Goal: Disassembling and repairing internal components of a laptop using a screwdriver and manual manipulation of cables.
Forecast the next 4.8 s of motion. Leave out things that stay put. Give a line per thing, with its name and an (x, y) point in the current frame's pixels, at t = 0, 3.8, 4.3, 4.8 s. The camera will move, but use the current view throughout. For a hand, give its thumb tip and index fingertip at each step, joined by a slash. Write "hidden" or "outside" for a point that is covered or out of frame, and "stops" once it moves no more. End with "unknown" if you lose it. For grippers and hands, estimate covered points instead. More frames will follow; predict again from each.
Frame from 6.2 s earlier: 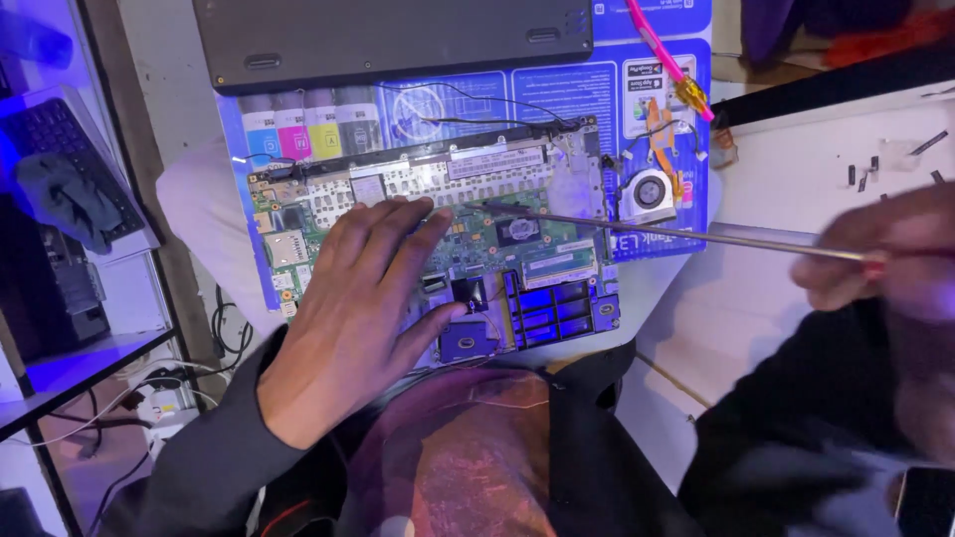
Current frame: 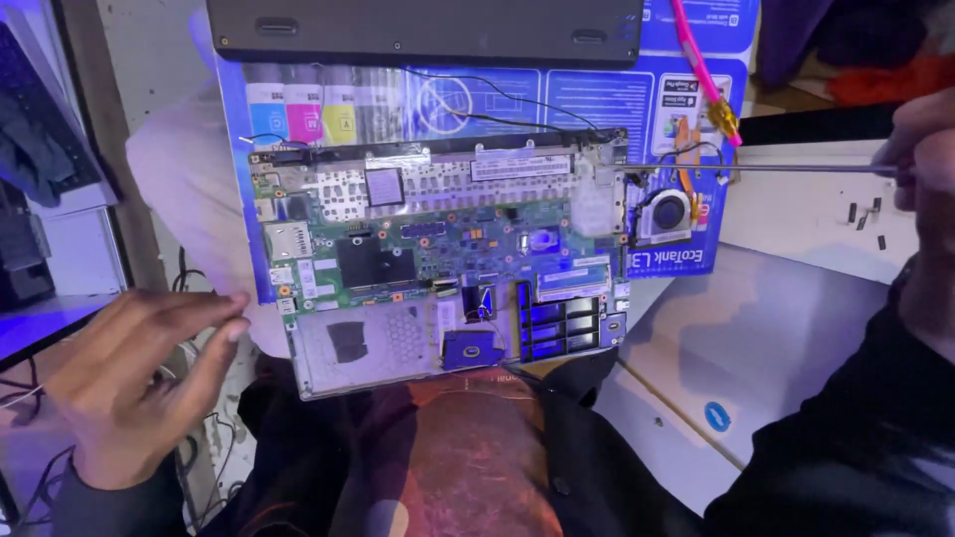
black laptop bottom cover: (425, 27) (472, 241) (478, 240) (468, 249)
open laptop chassis with motherboard: (445, 257) (598, 237) (573, 240) (540, 282)
left hand: (251, 320)/(240, 308) (482, 384)/(540, 219) (493, 361)/(529, 212) (491, 360)/(513, 222)

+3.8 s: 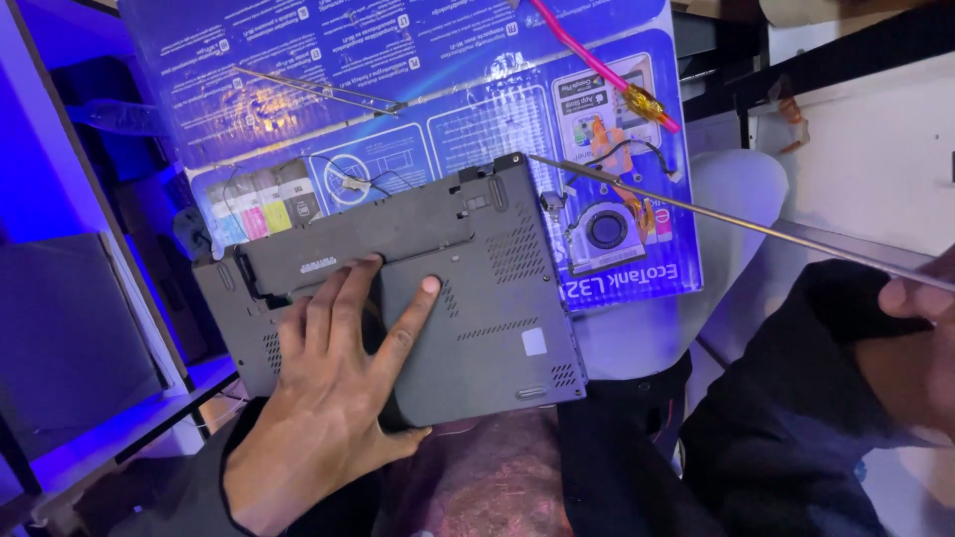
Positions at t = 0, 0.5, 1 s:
open laptop chassis with motherboard: (555, 276) (541, 279) (523, 323)
left hand: (440, 439)/(428, 287) (441, 418)/(425, 279) (440, 417)/(420, 288)

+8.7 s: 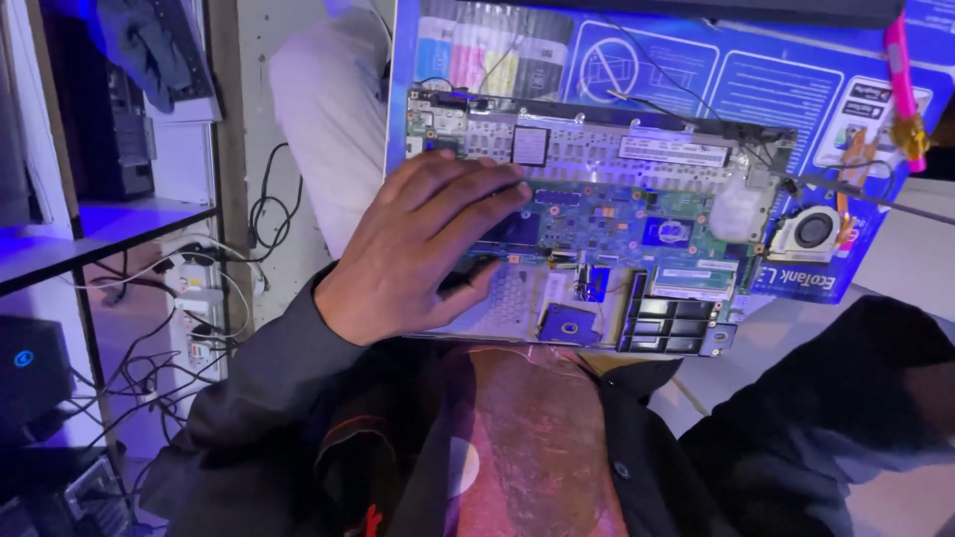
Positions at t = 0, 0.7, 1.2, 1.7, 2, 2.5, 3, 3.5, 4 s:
long screwdriver with red handle: hidden hidden (723, 394) (664, 440) (676, 445) (717, 414) (692, 405) (689, 407) (700, 395)
left hand: (506, 262)/(521, 193) (498, 251)/(507, 189) (473, 326)/(485, 309) (513, 404)/(521, 403) (518, 402)/(509, 406) (449, 353)/(451, 341) (446, 355)/(454, 342) (451, 357)/(458, 343) (460, 354)/(459, 339)

